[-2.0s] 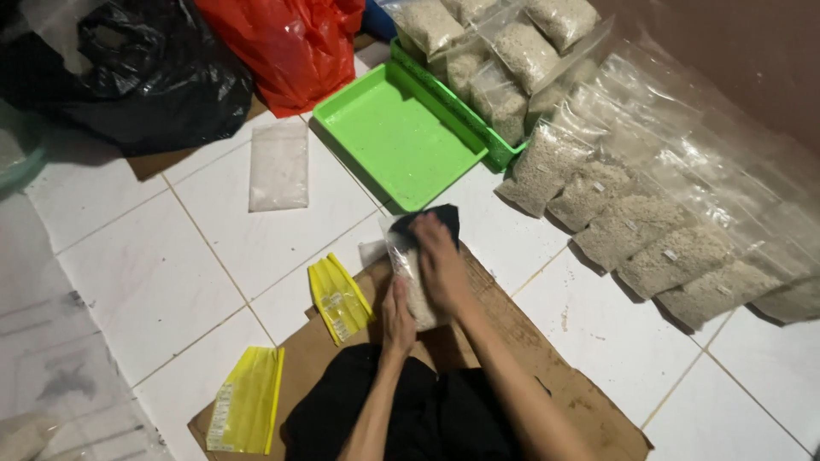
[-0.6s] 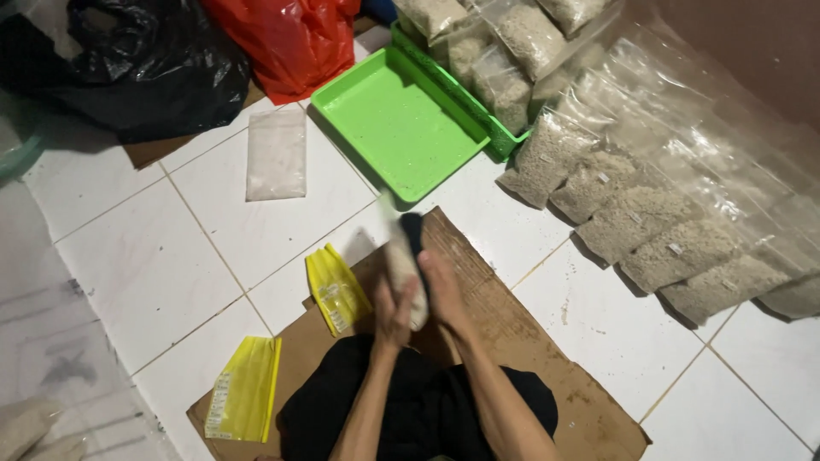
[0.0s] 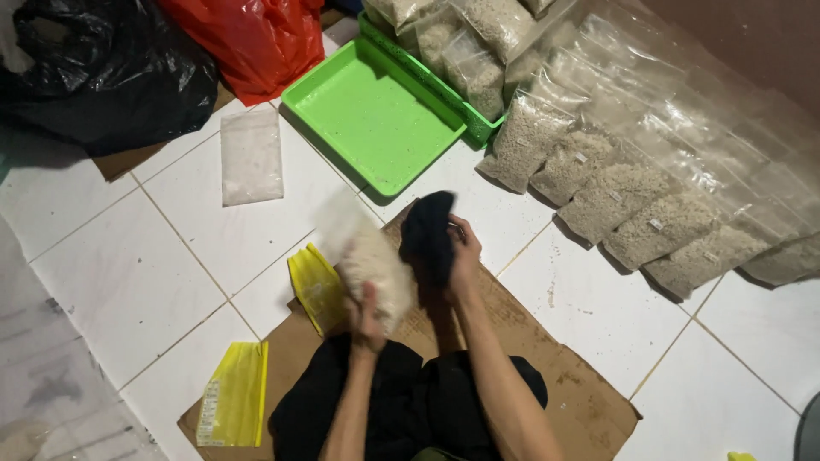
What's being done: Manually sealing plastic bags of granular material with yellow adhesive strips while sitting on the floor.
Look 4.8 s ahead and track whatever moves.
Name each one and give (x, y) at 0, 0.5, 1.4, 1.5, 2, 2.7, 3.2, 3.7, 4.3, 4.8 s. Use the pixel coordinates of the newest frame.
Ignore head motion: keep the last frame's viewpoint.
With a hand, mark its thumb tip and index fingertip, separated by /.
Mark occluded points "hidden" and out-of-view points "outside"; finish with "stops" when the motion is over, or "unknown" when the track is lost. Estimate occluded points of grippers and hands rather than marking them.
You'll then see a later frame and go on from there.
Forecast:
clear zip bag of granules: (369, 262) (292, 265) (312, 260) (317, 260) (376, 258) (386, 258) (378, 235) stops
black cloth: (429, 237) (424, 252) (511, 221) (494, 226) (472, 285) stops
yellow sticker sheet: (315, 288) (315, 288) (315, 288) (315, 288) (315, 288) (306, 273) (369, 266) (372, 265) (381, 257) (381, 259)
left hand: (367, 295)/(370, 275) (303, 286)/(297, 264) (320, 284)/(312, 266) (327, 279)/(316, 263) (374, 268)/(364, 254) (292, 269)/(276, 258) (341, 264)/(333, 251) (348, 267)/(336, 251) (367, 271)/(365, 274) (363, 271)/(363, 274)
right hand: (446, 231)/(445, 215) (433, 263)/(426, 240) (505, 238)/(517, 218) (497, 247)/(498, 219) (395, 259)/(397, 244) (405, 255)/(415, 231) (360, 271)/(367, 255) (367, 270)/(376, 252) (371, 267)/(384, 238) (372, 271)/(383, 244)

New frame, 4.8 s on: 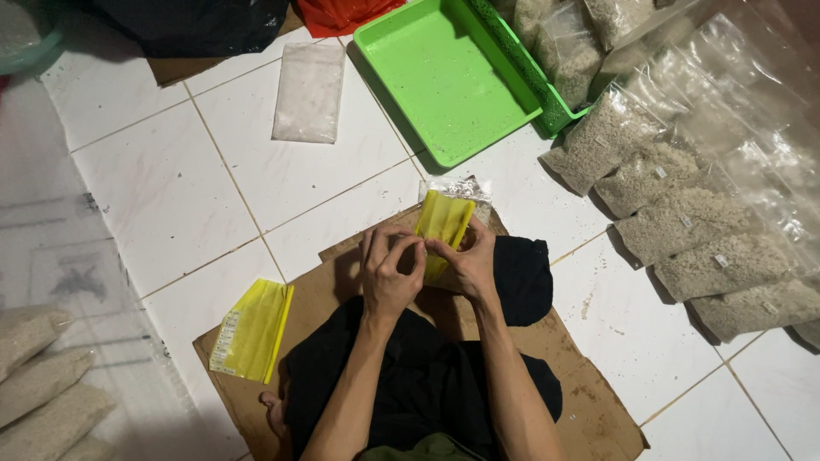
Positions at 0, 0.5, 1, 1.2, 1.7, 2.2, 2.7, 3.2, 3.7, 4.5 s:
yellow sticker sheet: (442, 233) (441, 234) (443, 234) (442, 235) (440, 234) (440, 236) (440, 235) (443, 237) (424, 237) (410, 226)
left hand: (420, 242)/(419, 244) (420, 246)/(417, 249) (419, 244)/(418, 248) (421, 245)/(418, 248) (417, 248)/(415, 249) (418, 245)/(416, 248) (412, 242)/(409, 247) (413, 242)/(412, 240) (402, 237)/(384, 228) (406, 241)/(380, 222)
right hand: (427, 243)/(444, 217) (426, 245)/(441, 219) (429, 241)/(445, 220) (427, 242)/(445, 222) (427, 243)/(443, 218) (426, 243)/(440, 219) (430, 244)/(446, 218) (434, 244)/(448, 219) (435, 228)/(482, 195) (412, 247)/(413, 242)

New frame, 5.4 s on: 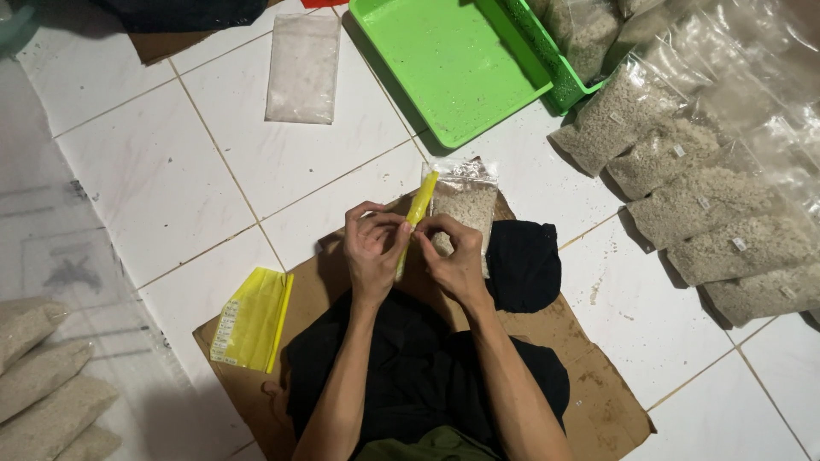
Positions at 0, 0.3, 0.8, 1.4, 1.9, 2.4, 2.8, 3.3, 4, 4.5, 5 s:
left hand: (412, 224)/(383, 206) (413, 225)/(386, 209) (416, 227)/(392, 210) (416, 227)/(395, 214) (418, 229)/(402, 218) (419, 229)/(404, 217) stops

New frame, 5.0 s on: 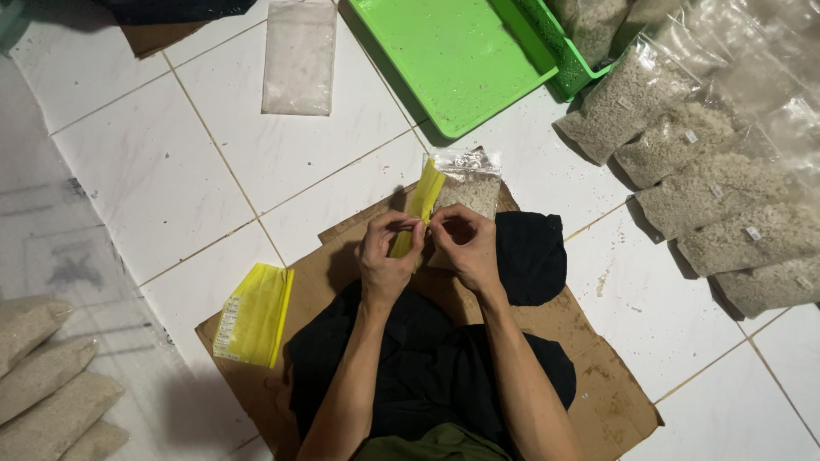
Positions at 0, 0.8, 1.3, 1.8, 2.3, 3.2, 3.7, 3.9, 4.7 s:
clear zip bag of granules: (468, 197) (468, 197) (468, 197) (468, 197) (468, 197) (468, 197) (468, 197) (468, 197) (475, 214)
yellow sticker sheet: (419, 207) (420, 209) (422, 214) (398, 204) (399, 202) (401, 202) (403, 203) (403, 206) (409, 213)
small white label: hidden (430, 222) (430, 222) (476, 208) (476, 206) (470, 208) (459, 212) hidden hidden
left hand: (423, 223)/(408, 214) (419, 225)/(408, 211) (408, 220)/(396, 210) (390, 210)/(383, 201) (392, 206)/(387, 199) (395, 206)/(389, 200) (397, 207)/(393, 200) (403, 213)/(401, 203) (456, 231)/(458, 214)
right hand: (430, 227)/(430, 226) (433, 227)/(433, 225) (435, 226)/(436, 228) (483, 210)/(484, 210) (478, 212)/(480, 210) (469, 209)/(484, 200) (448, 211)/(484, 200) (455, 210)/(487, 202) (463, 211)/(486, 205)

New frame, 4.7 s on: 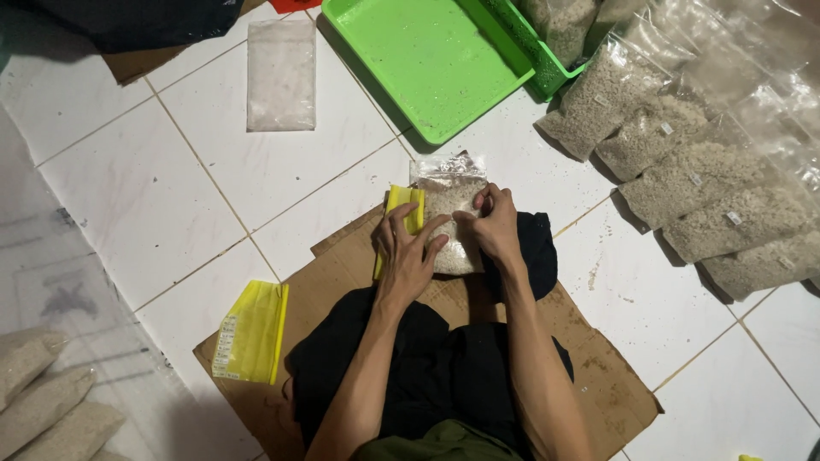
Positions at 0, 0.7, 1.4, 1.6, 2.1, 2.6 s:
clear zip bag of granules: (451, 218) (454, 224) (447, 230) (446, 230) (448, 233) (524, 218)
yellow sticker sheet: (400, 220) (409, 224) (410, 230) (410, 232) (416, 240) (426, 243)
left hand: (446, 236)/(448, 219) (440, 225)/(415, 206) (445, 227)/(410, 199) (445, 228)/(407, 199) (447, 231)/(406, 197) (425, 228)/(412, 203)
right hand: (454, 215)/(476, 209) (457, 220)/(483, 207) (451, 232)/(476, 203) (453, 231)/(478, 203) (456, 235)/(475, 202) (498, 229)/(529, 187)

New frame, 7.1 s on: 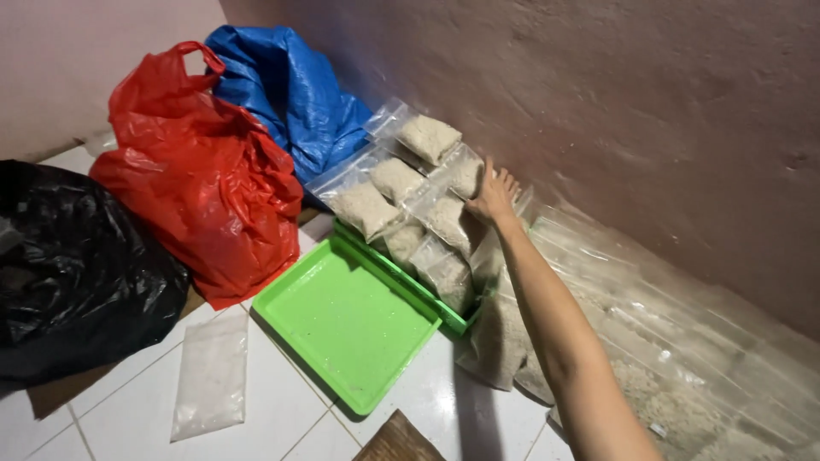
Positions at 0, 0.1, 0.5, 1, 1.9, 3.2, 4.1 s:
clear zip bag of granules: (464, 174) (465, 173) (468, 172) (442, 236) outside outside outside
right hand: (466, 204)/(489, 158) (465, 205)/(488, 157) (471, 202)/(488, 149) (442, 284)/(479, 236) outside outside outside

